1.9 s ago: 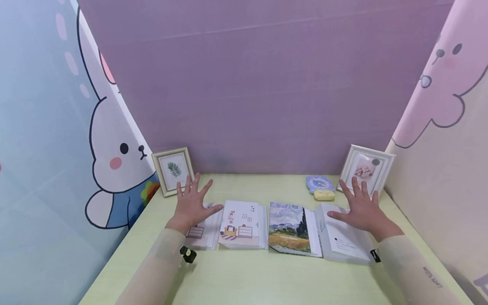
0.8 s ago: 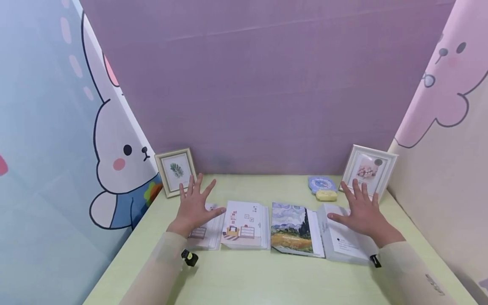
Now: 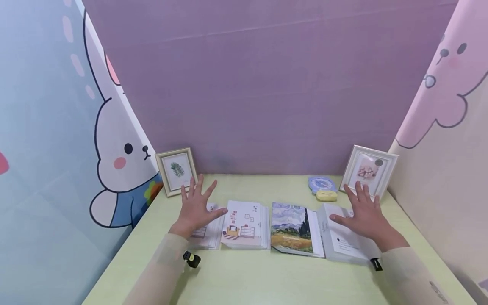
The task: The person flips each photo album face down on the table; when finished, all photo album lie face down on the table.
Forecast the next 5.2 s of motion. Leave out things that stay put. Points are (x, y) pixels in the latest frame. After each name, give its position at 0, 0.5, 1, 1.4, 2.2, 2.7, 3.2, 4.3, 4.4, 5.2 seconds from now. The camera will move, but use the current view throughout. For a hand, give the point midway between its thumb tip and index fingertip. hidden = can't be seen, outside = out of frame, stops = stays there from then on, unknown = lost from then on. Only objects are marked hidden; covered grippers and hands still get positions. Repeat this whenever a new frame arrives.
right hand: (337, 201) (343, 206) (349, 211) (350, 215) (350, 227) (351, 233) (352, 238) (355, 244) stops

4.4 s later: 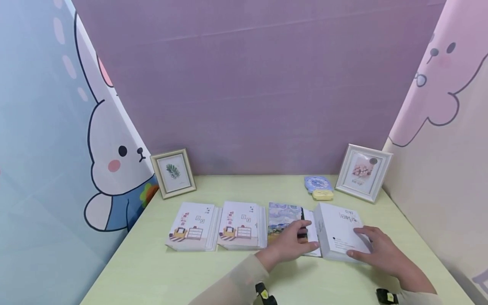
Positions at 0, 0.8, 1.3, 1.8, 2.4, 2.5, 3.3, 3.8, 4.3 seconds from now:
white photo album with small text: (344, 232) (342, 232) (342, 231) (340, 230) (336, 228) (336, 228) (333, 225) (333, 225) (337, 225)
left hand: (314, 232) (325, 242) (325, 243) (324, 240) (321, 235) (320, 233) (321, 229) (324, 228) (328, 227)
right hand: (351, 243) (350, 243) (349, 242) (347, 238) (343, 235) (343, 234) (341, 229) (343, 226) (348, 222)

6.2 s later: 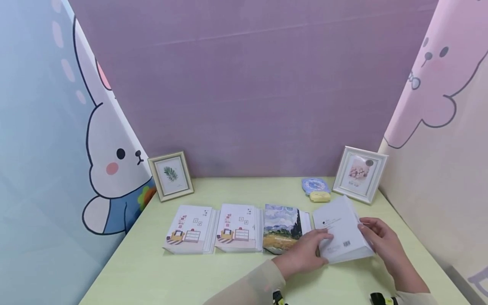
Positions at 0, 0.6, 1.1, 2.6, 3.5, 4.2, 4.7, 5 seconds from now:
left hand: (330, 249) (330, 250) (329, 248) (308, 229) (266, 221) (261, 226) (263, 228) (264, 231)
right hand: (358, 224) (359, 227) (358, 232) (364, 221) (323, 210) (295, 221) (288, 231) (288, 235)

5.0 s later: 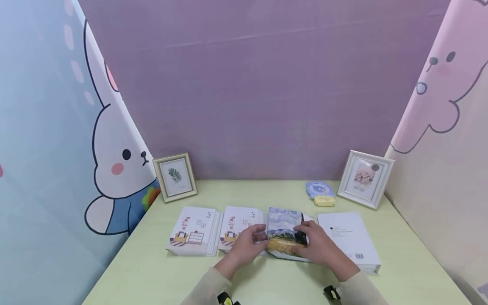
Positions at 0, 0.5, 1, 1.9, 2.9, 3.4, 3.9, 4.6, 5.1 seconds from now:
photo album with landscape painting cover: (292, 235) (293, 235) (293, 235) (293, 233) (289, 230) (287, 229) (285, 229) stops
right hand: (291, 239) (292, 243) (292, 244) (293, 241) (289, 235) (287, 235) (285, 234) (284, 232) (284, 229)

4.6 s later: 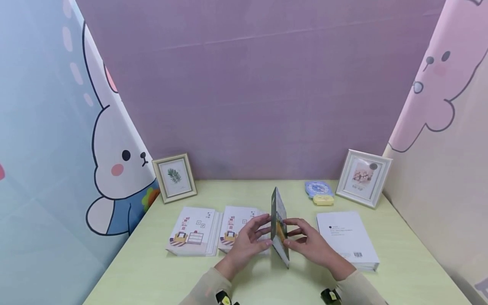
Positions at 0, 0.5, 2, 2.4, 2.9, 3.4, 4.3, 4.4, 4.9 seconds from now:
photo album with landscape painting cover: (280, 229) (280, 229) (288, 230) (292, 229) (294, 229) (294, 230) stops
left hand: (268, 229) (272, 232) (280, 240) (283, 244) (285, 243) (287, 243) (287, 247) stops
right hand: (283, 232) (283, 228) (297, 215) (302, 212) (303, 213) (307, 216) (309, 223) stops

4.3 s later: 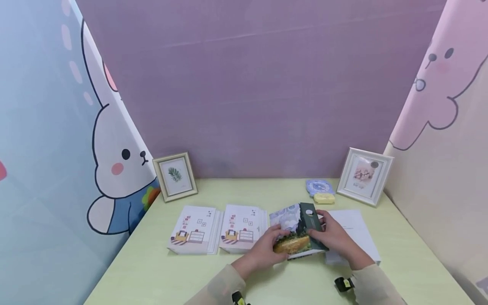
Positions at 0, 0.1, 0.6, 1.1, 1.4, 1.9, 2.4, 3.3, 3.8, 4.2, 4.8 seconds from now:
left hand: (288, 245) (288, 245) (288, 247) (288, 248) (288, 248) (289, 248) (291, 249) (284, 240) (263, 229) (245, 223) (229, 217)
right hand: (310, 222) (310, 222) (310, 224) (310, 227) (309, 228) (308, 233) (308, 235) (303, 226) (289, 220) (279, 222) (266, 222)

